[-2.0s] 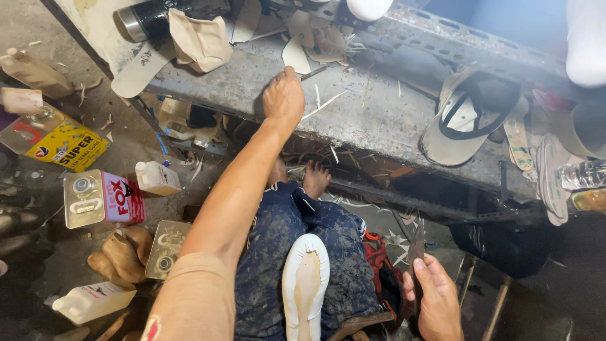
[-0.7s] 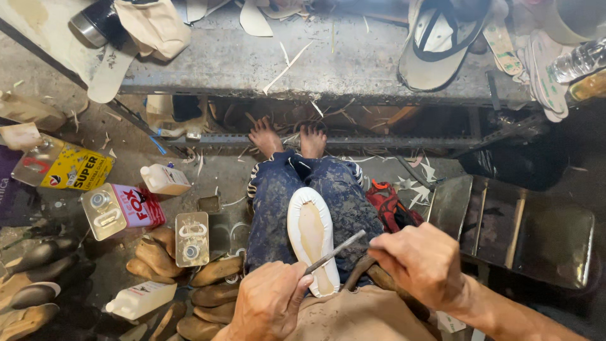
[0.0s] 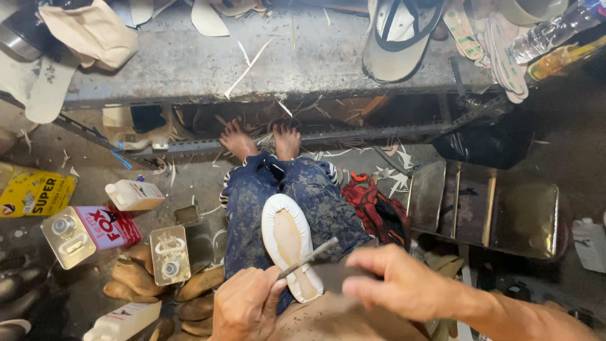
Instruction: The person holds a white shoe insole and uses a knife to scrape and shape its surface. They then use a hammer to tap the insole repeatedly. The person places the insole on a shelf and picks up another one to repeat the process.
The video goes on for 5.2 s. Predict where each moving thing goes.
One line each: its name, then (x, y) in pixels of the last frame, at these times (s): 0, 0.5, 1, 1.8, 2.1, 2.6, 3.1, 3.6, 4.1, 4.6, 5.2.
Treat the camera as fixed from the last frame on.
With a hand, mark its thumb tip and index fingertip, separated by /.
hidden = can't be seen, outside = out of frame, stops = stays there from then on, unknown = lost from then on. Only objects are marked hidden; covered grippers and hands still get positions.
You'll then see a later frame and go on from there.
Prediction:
white slip-on shoe on a wooden last: (290, 246) (290, 246) (290, 246) (294, 255) (293, 253) (297, 249) (297, 254) (298, 249) stops
flat steel knife: (341, 277) (356, 301) (378, 205) (315, 229) (302, 226) (285, 200) (283, 206) (283, 207) (279, 213) (290, 210) (267, 213)
thin metal sharpening file: (309, 258) (284, 226) (216, 34) hidden hidden hidden hidden hidden hidden hidden hidden
left hand: (283, 291)/(284, 279) (263, 258)/(264, 253) (211, 49)/(200, 43) (290, 237)/(284, 201) (286, 233)/(289, 200) (249, 220)/(294, 201) (248, 220)/(299, 203) (251, 222)/(301, 210) (247, 225)/(300, 212) (245, 222)/(302, 207) (244, 221)/(303, 207)
right hand: (349, 291)/(357, 294) (348, 300)/(351, 300) (383, 224)/(383, 228) (332, 239)/(332, 248) (319, 236)/(322, 249) (306, 218)/(311, 227) (308, 217)/(317, 219) (309, 213)/(316, 210) (308, 215)/(313, 210) (314, 210)/(322, 204) (301, 214)/(306, 202)

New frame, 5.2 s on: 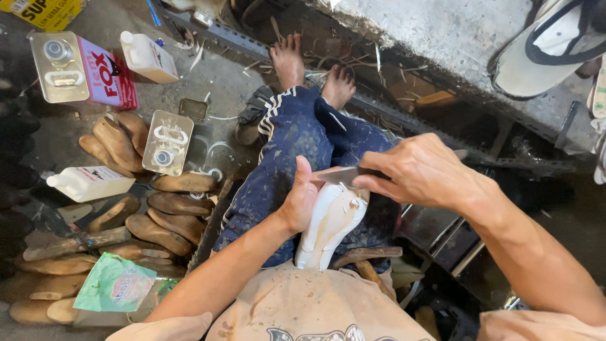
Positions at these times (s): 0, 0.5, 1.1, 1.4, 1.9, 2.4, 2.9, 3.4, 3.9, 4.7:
white slip-on shoe on a wooden last: (331, 218) (327, 212) (323, 214) (324, 215) (331, 215) (295, 203) (294, 195) (325, 218) (331, 212) (331, 212)
flat steel knife: (343, 175) (413, 161) (344, 190) (341, 195) (445, 164) (506, 146) (487, 126) (509, 12) (505, 71) (505, 71)
cobbler's hammer with wooden handle: (364, 260) (364, 260) (364, 260) (364, 260) (364, 260) (364, 260) (364, 260) (364, 260) (358, 251) (413, 227)
left hand: (300, 164)/(367, 181) (336, 205)/(332, 161) (324, 193)/(318, 191) (320, 195)/(314, 192) (334, 202)/(317, 166) (249, 225)/(226, 196) (246, 213)/(232, 185) (333, 243)/(299, 168) (342, 241)/(340, 186) (352, 231)/(344, 183)
right hand: (364, 188)/(373, 178) (413, 169)/(414, 175) (353, 189)/(362, 187) (352, 196)/(363, 194) (440, 169)/(430, 158) (485, 132)/(481, 113) (463, 122)/(461, 99) (465, 73)/(468, 50) (348, 273)/(367, 259) (401, 232)/(407, 219)

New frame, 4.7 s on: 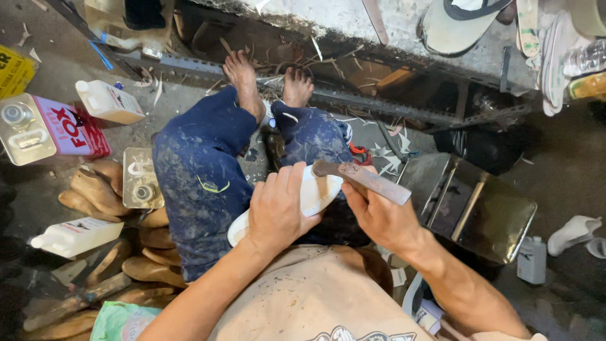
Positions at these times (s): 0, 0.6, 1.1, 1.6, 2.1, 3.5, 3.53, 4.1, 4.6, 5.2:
white slip-on shoe on a wooden last: (301, 197) (306, 200) (306, 187) (308, 194) (307, 191) (306, 210) (307, 211) (300, 213) (302, 213) (307, 237)
cobbler's hammer with wooden handle: (365, 183) (369, 187) (413, 192) (454, 195) (393, 224) (434, 190) (436, 193) (417, 191) (420, 173) (413, 189)
left hand: (327, 210)/(305, 166) (327, 211)/(308, 167) (329, 211)/(310, 165) (331, 209)/(310, 164) (329, 212)/(308, 165) (364, 209)/(345, 193) (363, 208)/(346, 193) (354, 209)/(340, 203) (359, 209)/(343, 194) (335, 254)/(327, 226)
right hand: (357, 192)/(361, 179) (347, 188)/(347, 181) (379, 198)/(380, 201) (411, 197)/(397, 217) (377, 229)/(379, 216) (419, 208)/(411, 201) (421, 210)/(415, 199) (396, 206)/(392, 184) (403, 185)/(409, 207) (397, 209)/(392, 205)

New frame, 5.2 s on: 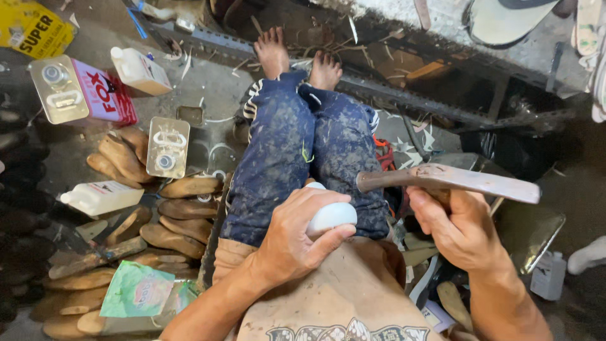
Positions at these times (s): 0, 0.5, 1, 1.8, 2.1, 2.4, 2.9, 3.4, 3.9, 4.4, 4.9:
white slip-on shoe on a wooden last: (328, 216) (321, 213) (317, 207) (299, 204) (271, 211) (297, 175) (308, 176) (306, 176) (309, 179) (309, 176) (308, 169)
cobbler's hammer with wooden handle: (440, 182) (452, 213) (442, 186) (437, 183) (406, 178) (462, 166) (478, 185) (526, 247) (417, 185) (419, 192) (485, 227)
left hand: (354, 236)/(349, 208) (342, 228)/(335, 204) (331, 223)/(327, 200) (308, 221)/(310, 194) (248, 233)/(275, 203) (225, 207)/(209, 186) (300, 208)/(294, 150) (336, 200)/(318, 153) (334, 206)/(316, 159) (329, 206)/(312, 159) (336, 200)/(314, 157)
right hand: (420, 201)/(415, 197) (406, 232)/(398, 218) (404, 208)/(398, 216) (399, 202)/(384, 235) (391, 194)/(383, 200) (447, 181)/(439, 184) (452, 195)/(442, 184) (482, 245)/(469, 227) (392, 189)/(393, 183) (407, 202)/(405, 215) (428, 218)/(423, 228)

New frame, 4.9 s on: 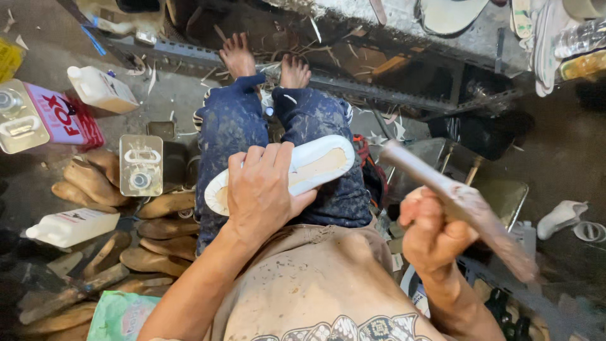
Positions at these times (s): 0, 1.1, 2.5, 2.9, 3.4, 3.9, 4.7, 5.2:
white slip-on shoe on a wooden last: (287, 172) (289, 166) (301, 171) (325, 168) (307, 174) (270, 182) (252, 189) (178, 217)
cobbler's hammer with wooden handle: (454, 204) (413, 224) (431, 145) (441, 175) outside (369, 225) (340, 193) (341, 230)
left hand: (317, 199)/(291, 160) (319, 187)/(285, 151) (354, 175)/(318, 116) (341, 196)/(333, 144) (326, 202)/(310, 150) (296, 211)/(268, 164) (253, 229)/(220, 178) (114, 210)/(157, 169)
right hand: (404, 204)/(401, 214) (384, 220)/(390, 204) (403, 164)/(397, 179) (412, 175)/(405, 189) (383, 227)/(381, 205) (369, 201)/(372, 207) (330, 198)/(330, 234) (356, 231)/(354, 241)

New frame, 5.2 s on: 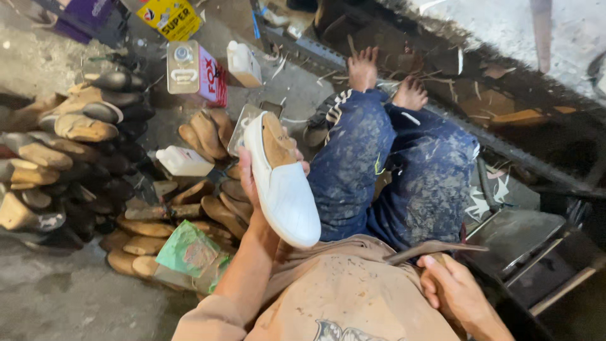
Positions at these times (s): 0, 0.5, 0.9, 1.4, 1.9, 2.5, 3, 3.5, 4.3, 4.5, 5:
white slip-on shoe on a wooden last: (282, 180) (280, 172) (312, 175) (321, 184) (285, 172) (280, 177) (291, 177) (461, 216) outside outside outside
cobbler's hammer with wooden handle: (431, 251) (413, 247) stops
left hand: (242, 155)/(282, 134) (243, 146)/(290, 124) (272, 145)/(329, 115) (291, 154)/(333, 132) (248, 151)/(287, 140) (247, 153)/(289, 144) (250, 152)/(270, 137) (400, 235)/(391, 237) (372, 180)/(378, 167) (375, 178)/(383, 166) (373, 172)/(381, 150)
right hand: (430, 263)/(422, 273) (455, 251)/(443, 253) (337, 236)/(325, 218) (346, 232)/(328, 218) (392, 220)/(387, 202) (404, 218)/(396, 220) (380, 232)/(381, 229) (547, 277)/(476, 227) outside outside outside

